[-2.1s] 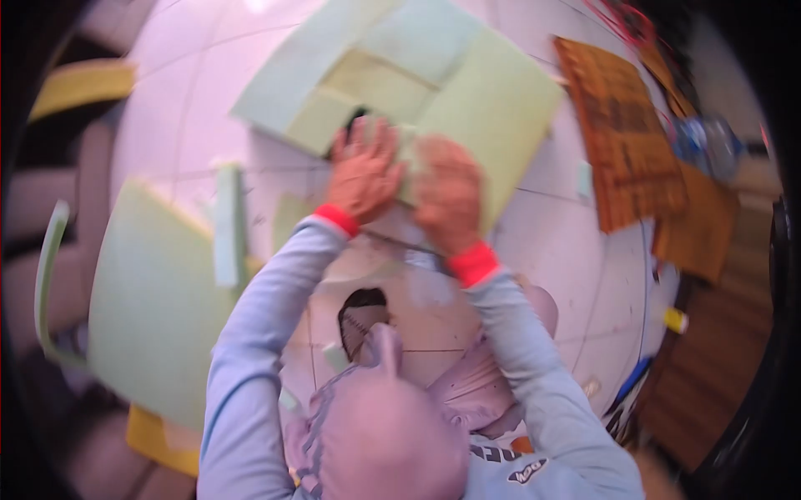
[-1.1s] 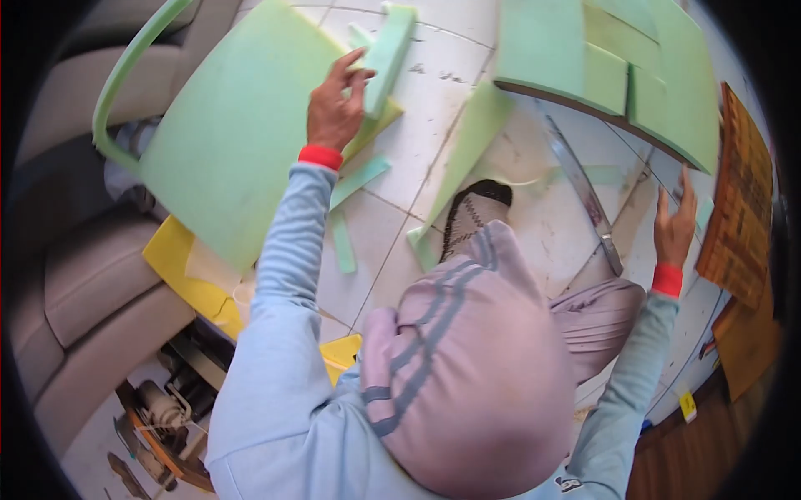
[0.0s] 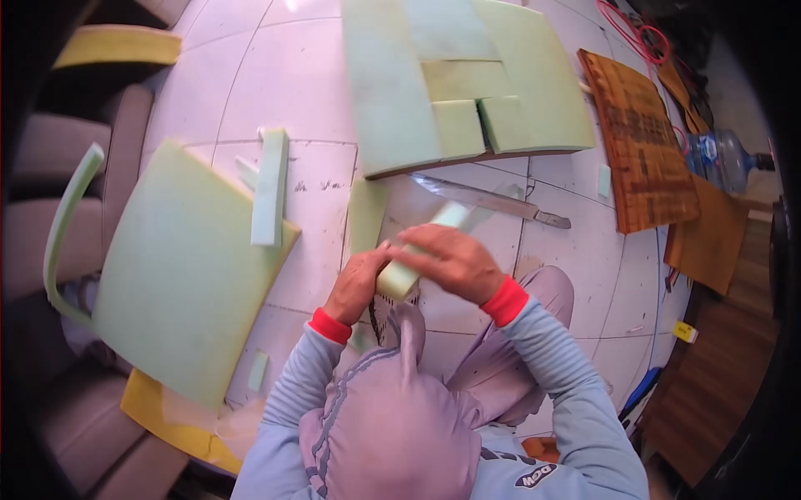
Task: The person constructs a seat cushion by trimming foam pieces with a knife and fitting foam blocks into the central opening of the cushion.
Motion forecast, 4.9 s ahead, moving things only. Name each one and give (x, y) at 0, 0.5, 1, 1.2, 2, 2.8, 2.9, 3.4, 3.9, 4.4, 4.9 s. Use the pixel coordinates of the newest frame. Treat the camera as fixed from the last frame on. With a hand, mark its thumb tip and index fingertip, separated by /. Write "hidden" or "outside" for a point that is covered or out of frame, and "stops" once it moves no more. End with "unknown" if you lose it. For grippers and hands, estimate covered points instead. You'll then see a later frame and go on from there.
pale green foam filler strip: (423, 247) (567, 138) (499, 100) (498, 102) (474, 96) (396, 104) (396, 104) (396, 104) (395, 107) (397, 107) (392, 125)
long steel knife: (491, 201) (491, 201) (491, 201) (491, 201) (491, 201) (446, 196) (440, 199) (501, 149) (463, 113) (464, 115) (552, 113)
left hand: (387, 247)/(407, 255) (473, 155)/(476, 111) (470, 158)/(476, 113) (473, 155)/(477, 113) (470, 155)/(470, 114) (374, 157)/(387, 112) (369, 151)/(379, 112) (382, 101)/(343, 30) (396, 118)/(409, 77) (397, 118)/(411, 73) (393, 118)/(376, 75)
right hand: (426, 258)/(402, 243) (541, 159)/(536, 133) (497, 152)/(487, 131) (490, 146)/(507, 116) (486, 155)/(486, 125) (502, 217)/(495, 199) (509, 221)/(501, 208) (565, 184)/(574, 181) (517, 127)/(526, 123) (519, 127)/(528, 120) (591, 177)/(597, 179)

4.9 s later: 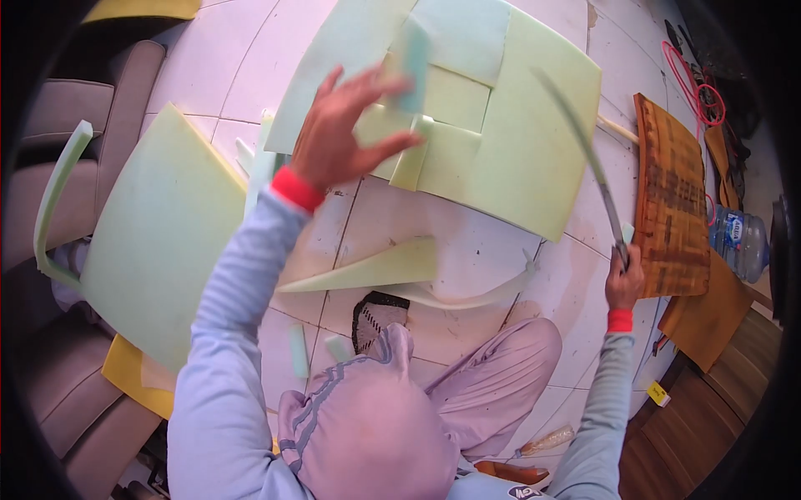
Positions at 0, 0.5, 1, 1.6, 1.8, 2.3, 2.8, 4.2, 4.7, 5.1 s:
long steel knife: (593, 162) (607, 241) stops
short mint foam offcut: (414, 65) (385, 285) stops
left hand: (411, 154)/(401, 91) (379, 176)/(382, 162) (399, 115)/(408, 96) (400, 118)/(403, 92) (396, 147)/(402, 119) (388, 146)/(397, 114) (388, 169)/(409, 155) (447, 150)/(440, 93) (481, 174)/(470, 108) (480, 180)/(466, 109)
right hand: (614, 248)/(620, 251) (537, 210)/(556, 194) (406, 139)/(419, 119) (413, 136)/(422, 112) (403, 169)/(410, 135) (404, 184)/(401, 142) (429, 182)/(426, 158) (463, 158)/(486, 117) (519, 167)/(553, 143) (476, 245)/(526, 227)

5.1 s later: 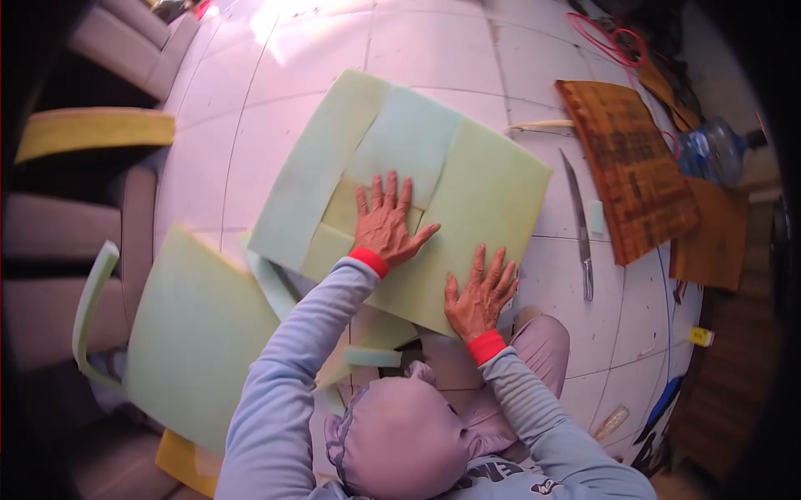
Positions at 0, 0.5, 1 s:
left hand: (436, 222)/(406, 171) (460, 214)/(425, 164) (387, 366)/(357, 334)
right hand: (454, 275)/(488, 245) (495, 181)/(516, 155) (476, 299)/(468, 253)

